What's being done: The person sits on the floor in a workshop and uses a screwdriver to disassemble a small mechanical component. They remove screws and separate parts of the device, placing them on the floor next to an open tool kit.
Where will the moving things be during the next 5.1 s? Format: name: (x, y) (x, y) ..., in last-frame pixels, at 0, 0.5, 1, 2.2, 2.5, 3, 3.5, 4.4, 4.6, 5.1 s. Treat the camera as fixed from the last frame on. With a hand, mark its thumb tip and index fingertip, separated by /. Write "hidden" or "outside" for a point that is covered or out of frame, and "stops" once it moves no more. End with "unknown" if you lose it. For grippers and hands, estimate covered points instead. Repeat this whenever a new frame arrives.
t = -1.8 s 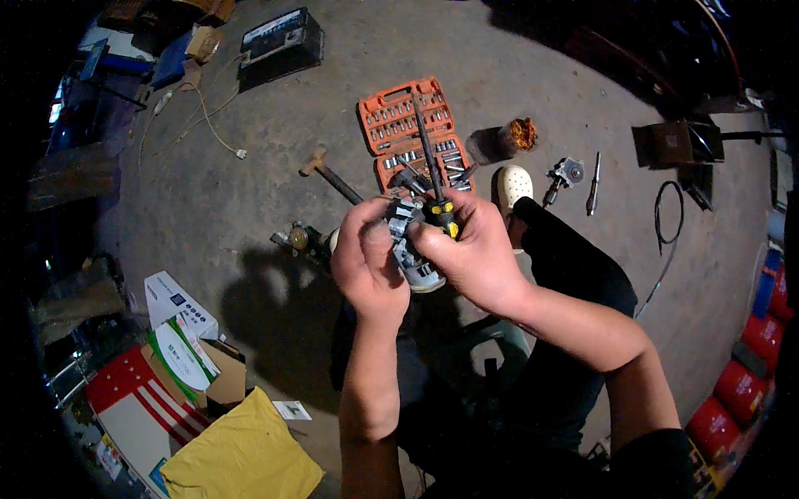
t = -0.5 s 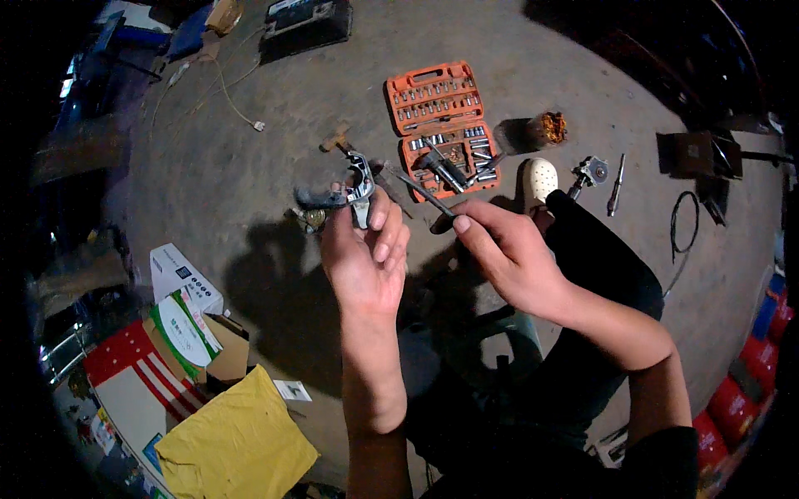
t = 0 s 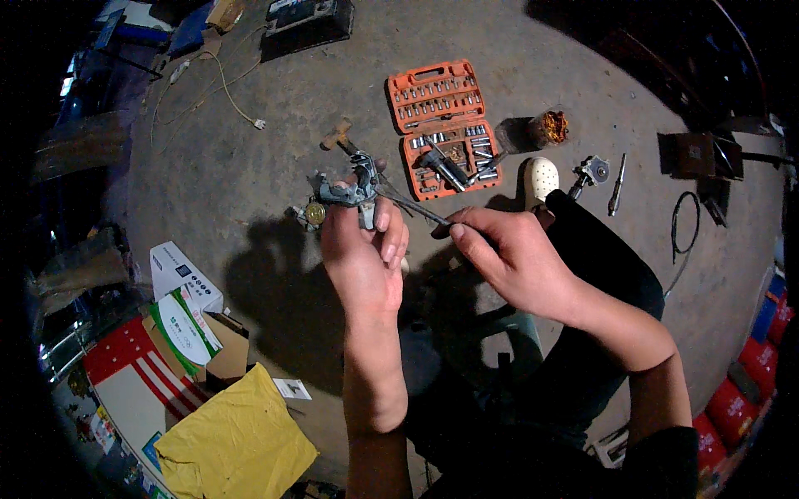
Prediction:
gray metal mechanical component: (355, 188) (361, 185) (359, 187) (371, 207) (382, 218) (393, 217) (410, 215) (375, 185) (352, 192) (332, 198)
screwdriver with black and yellow handle: (447, 223) (444, 228) (441, 229) (424, 217) (421, 214) (464, 195) (482, 176) (440, 191) (418, 219) (418, 229)
left hand: (340, 188)/(384, 185) (351, 182)/(381, 209) (347, 182)/(376, 200) (360, 199)/(392, 195) (367, 204)/(399, 218) (366, 203)/(407, 187) (344, 195)/(414, 175) (366, 180)/(367, 163) (346, 191)/(341, 165) (339, 197)/(329, 172)
right hand: (460, 234)/(457, 233) (452, 239)/(450, 241) (449, 240)/(448, 243) (429, 226)/(450, 232) (431, 226)/(452, 228) (422, 221)/(429, 206) (446, 211)/(465, 189) (449, 209)/(435, 194) (433, 232)/(422, 225) (429, 242)/(420, 229)

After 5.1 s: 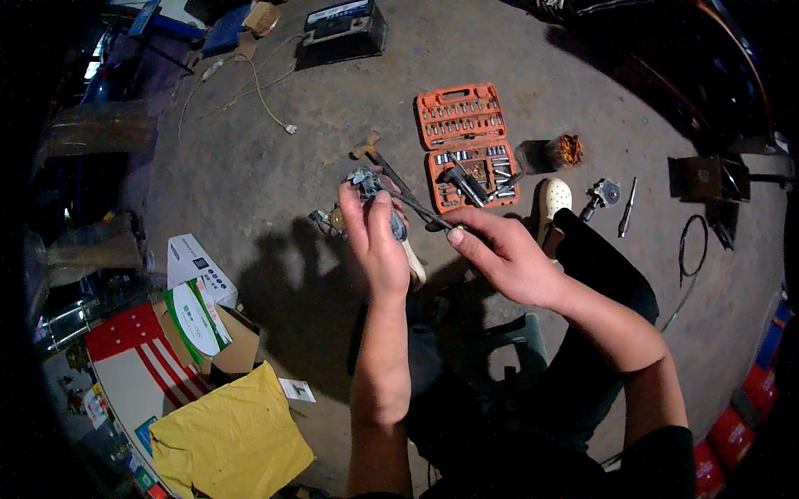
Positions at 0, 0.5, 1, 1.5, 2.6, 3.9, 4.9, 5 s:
gray metal mechanical component: (372, 195) (375, 193) (383, 198) (377, 204) (371, 189) (410, 196) (466, 174) (471, 174)
screwdriver with black and yellow handle: (447, 226) (444, 226) (447, 230) (444, 233) (440, 230) hidden (508, 153) (511, 140)
left hand: (379, 194)/(371, 172) (384, 191)/(374, 176) (393, 193)/(375, 182) (347, 204)/(371, 171) (387, 177)/(376, 171) (358, 191)/(413, 162) (453, 160)/(453, 144) (459, 158)/(459, 141)

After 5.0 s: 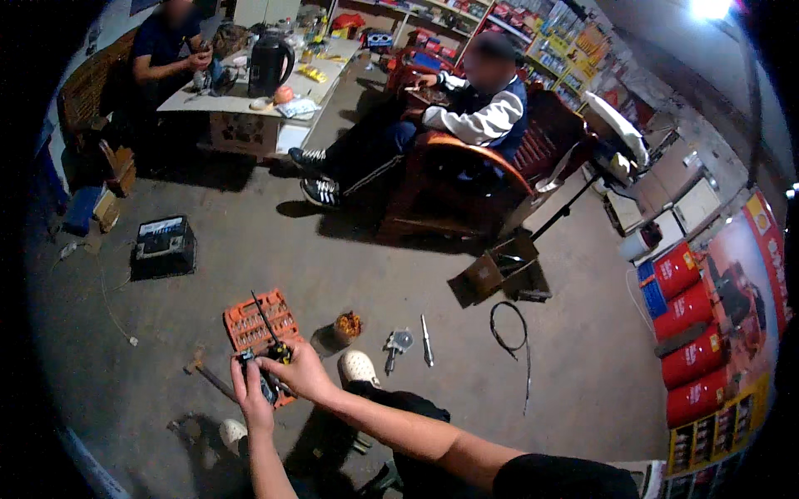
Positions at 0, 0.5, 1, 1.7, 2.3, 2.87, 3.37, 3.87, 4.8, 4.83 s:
gray metal mechanical component: (258, 372) (261, 365) (260, 365) (253, 364) (223, 368) (250, 357) (231, 362) (208, 372) stops
screwdriver with black and yellow handle: (276, 342) (285, 337) (282, 339) (280, 336) (263, 363) (275, 343) (268, 355) (254, 394) (255, 385) (256, 384)
left hand: (247, 362)/(247, 350) (259, 360)/(258, 350) (255, 362)/(248, 345) (228, 353)/(245, 344) (201, 359)/(220, 349) (212, 354)/(242, 339) (200, 361)/(226, 340) (176, 381)/(211, 355) (175, 372)/(217, 351) (175, 372)/(218, 352)
right hand: (263, 357)/(267, 347) (268, 354)/(269, 349) (266, 356)/(270, 347) (264, 354)/(269, 341) (255, 376)/(261, 376) (267, 368)/(271, 350) (264, 373)/(265, 356) (262, 399)/(264, 397) (266, 394)/(261, 378) (266, 394)/(261, 379)

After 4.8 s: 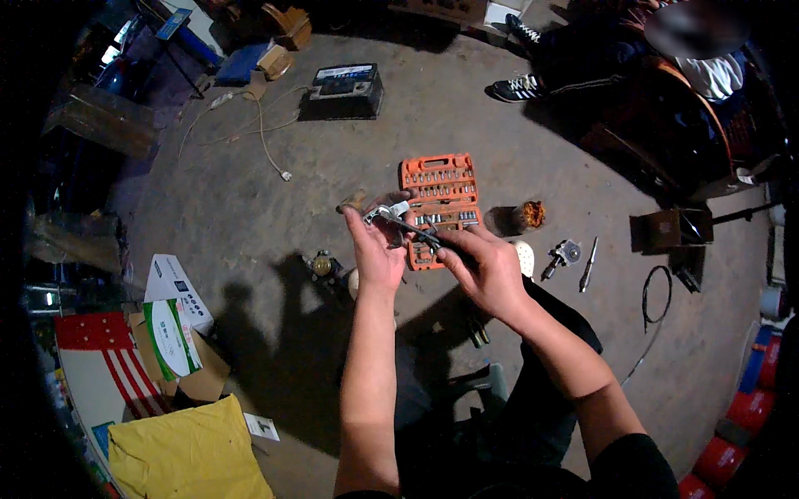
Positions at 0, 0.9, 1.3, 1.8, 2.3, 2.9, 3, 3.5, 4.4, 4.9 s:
gray metal mechanical component: (388, 215) (383, 218) (385, 217) (380, 209) (376, 220) (375, 226) (376, 226) (379, 213) (392, 217) (397, 215)
screwdriver with black and yellow handle: (437, 241) (434, 243) (434, 243) (431, 242) (431, 244) (432, 245) (431, 246) (415, 255) (643, 345) (621, 380)
left hand: (338, 206)/(400, 195) (357, 205)/(383, 197) (357, 206)/(378, 198) (372, 215)/(388, 192) (360, 234)/(386, 194) (345, 228)/(385, 203) (345, 228)/(386, 205) (343, 211)/(382, 197) (372, 205)/(393, 202) (374, 204)/(393, 202)
right hand: (445, 254)/(446, 236) (437, 256)/(445, 237) (434, 254)/(443, 234) (437, 254)/(446, 235) (431, 257)/(440, 235) (431, 255)/(442, 235) (431, 256)/(441, 237) (412, 262)/(405, 269) (589, 449)/(572, 398) (556, 454)/(537, 392)

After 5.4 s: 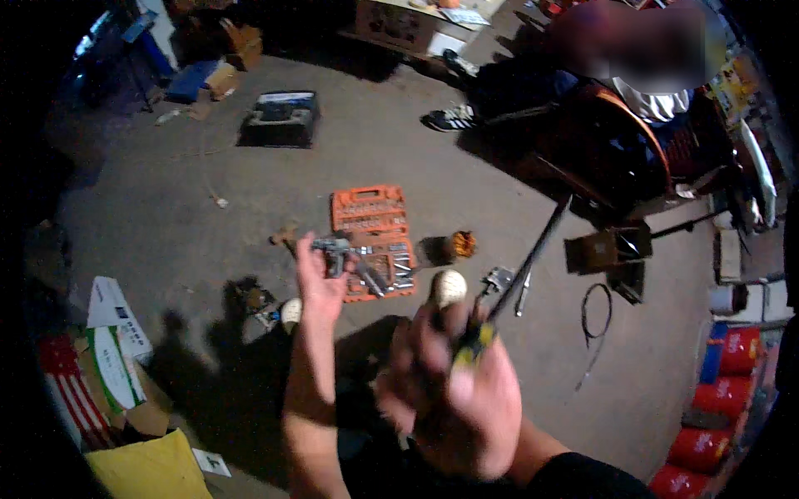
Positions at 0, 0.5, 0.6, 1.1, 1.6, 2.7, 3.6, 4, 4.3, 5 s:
gray metal mechanical component: (333, 249) (352, 255) (354, 256) (363, 261) (353, 259) (359, 255) (347, 255) (346, 253) (317, 247) (325, 242)
screwdriver with black and yellow handle: (484, 324) (386, 241) (388, 240) (386, 240) (365, 244) (373, 233) (364, 236) (369, 236) (373, 241) (367, 268)
left hand: (308, 233)/(334, 235) (329, 229)/(353, 243) (333, 229)/(352, 246) (344, 236)/(368, 246) (330, 236)/(349, 236) (344, 242)/(354, 237) (342, 248)/(354, 239) (342, 249)/(357, 241) (283, 235)/(331, 228) (289, 232)/(329, 224)
right hand: (450, 342)/(440, 329) (368, 252)/(370, 245) (369, 251)/(371, 246) (372, 254)/(380, 241) (364, 263)/(381, 244) (364, 253)/(386, 237) (359, 260)/(375, 236) (360, 260)/(376, 237) (367, 253)/(372, 240) (371, 276)/(371, 269)

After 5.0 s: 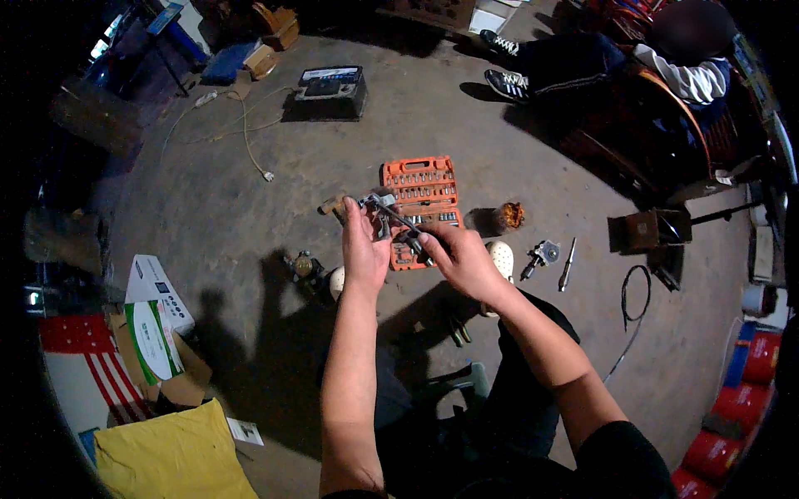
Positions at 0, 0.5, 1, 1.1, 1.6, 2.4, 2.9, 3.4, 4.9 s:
gray metal mechanical component: (378, 208) (380, 209) (376, 210) (374, 209) (397, 227) (399, 228) (395, 220) (409, 221) (410, 216)
screwdriver with black and yellow handle: (419, 232) (420, 224) (415, 223) (424, 232) (438, 225) (442, 225) (428, 224) (441, 223) (448, 211)
left hand: (343, 199)/(381, 191) (352, 199)/(384, 195) (352, 203)/(380, 196) (349, 204)/(376, 191) (393, 227)/(417, 204) (392, 225)/(411, 208) (393, 214)/(405, 200) (397, 212)/(412, 200) (386, 208)/(415, 193)
right hand: (424, 240)/(423, 233) (427, 240)/(426, 223) (423, 239)/(424, 224) (420, 242)/(423, 229) (412, 219)/(412, 233) (413, 221)/(417, 235) (405, 219)/(406, 235) (412, 220)/(414, 230) (414, 217)/(418, 221)

